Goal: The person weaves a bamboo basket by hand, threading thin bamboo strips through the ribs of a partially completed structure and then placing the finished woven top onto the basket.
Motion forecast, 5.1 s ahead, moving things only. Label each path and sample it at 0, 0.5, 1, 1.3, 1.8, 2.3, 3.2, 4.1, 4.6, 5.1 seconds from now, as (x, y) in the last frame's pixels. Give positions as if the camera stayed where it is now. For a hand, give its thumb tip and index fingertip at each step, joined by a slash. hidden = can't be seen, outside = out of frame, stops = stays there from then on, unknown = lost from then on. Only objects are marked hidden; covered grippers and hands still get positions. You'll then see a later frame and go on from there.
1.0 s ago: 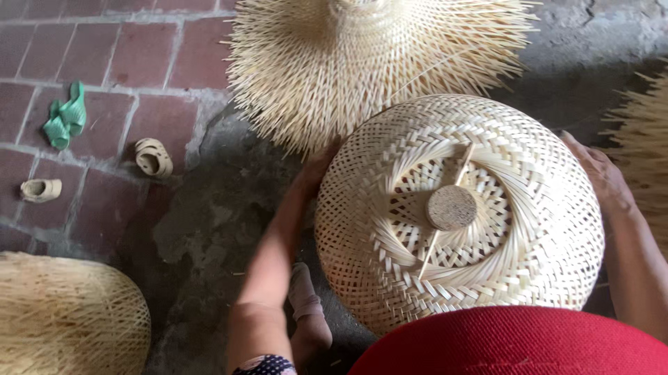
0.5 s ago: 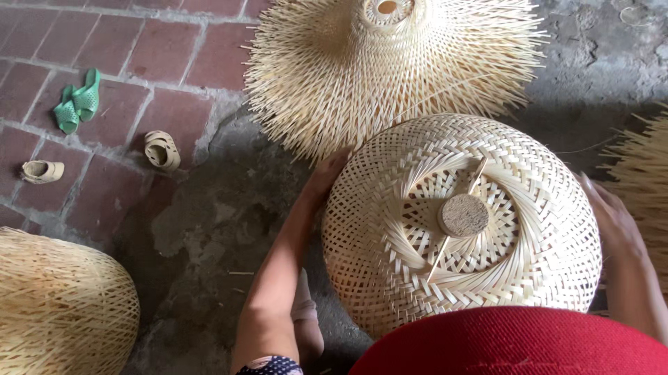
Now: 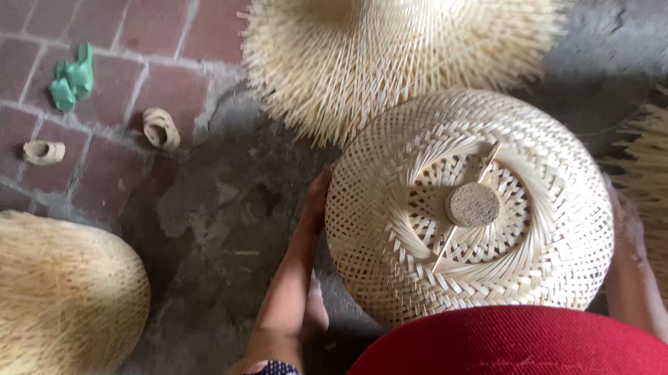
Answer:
partly woven bamboo basket: (469, 208) (472, 210) (474, 220) (477, 219) (395, 247) (405, 313) outside outside outside outside
long thin bamboo strip: hidden hidden hidden hidden hidden (448, 224) (434, 359) outside outside (562, 372)
left hand: (327, 164)/(345, 162) (328, 173)/(342, 173) (325, 186)/(346, 179) (257, 185)/(273, 162) (187, 320)/(154, 301) (251, 324)/(240, 299) (329, 371)/(265, 371) outside/(315, 360) outside/(339, 359) (373, 374)/(346, 356)
right hand: (582, 203)/(585, 171) (619, 181)/(613, 185) (607, 190)/(607, 195) (656, 184)/(647, 174) (543, 153)/(529, 138) (472, 266)/(466, 252) outside (543, 347)/(545, 368) (450, 355)/(488, 357) (404, 361)/(413, 349)

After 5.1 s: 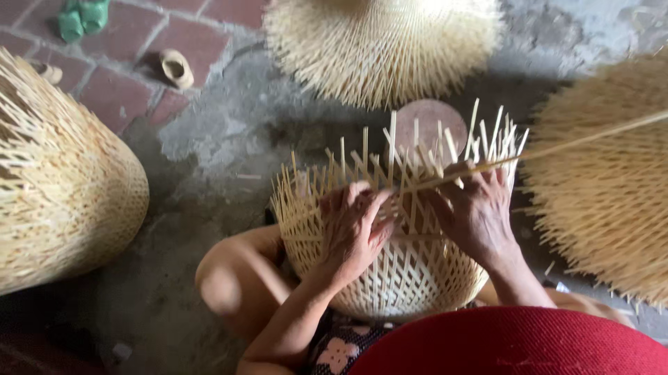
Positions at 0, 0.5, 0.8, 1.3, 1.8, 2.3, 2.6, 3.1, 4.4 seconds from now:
long thin bamboo strip: (527, 155) (515, 189) (521, 166) (532, 182) (513, 176) (506, 186) (501, 173) (510, 166) (522, 155)
right hand: (427, 196)/(433, 185) (421, 190)/(427, 175) (415, 187)/(422, 161) (418, 189)/(420, 182) (415, 190)/(427, 178) (423, 195)/(424, 181) (423, 192)/(427, 180) (420, 179)/(430, 165) (427, 210)/(445, 177)

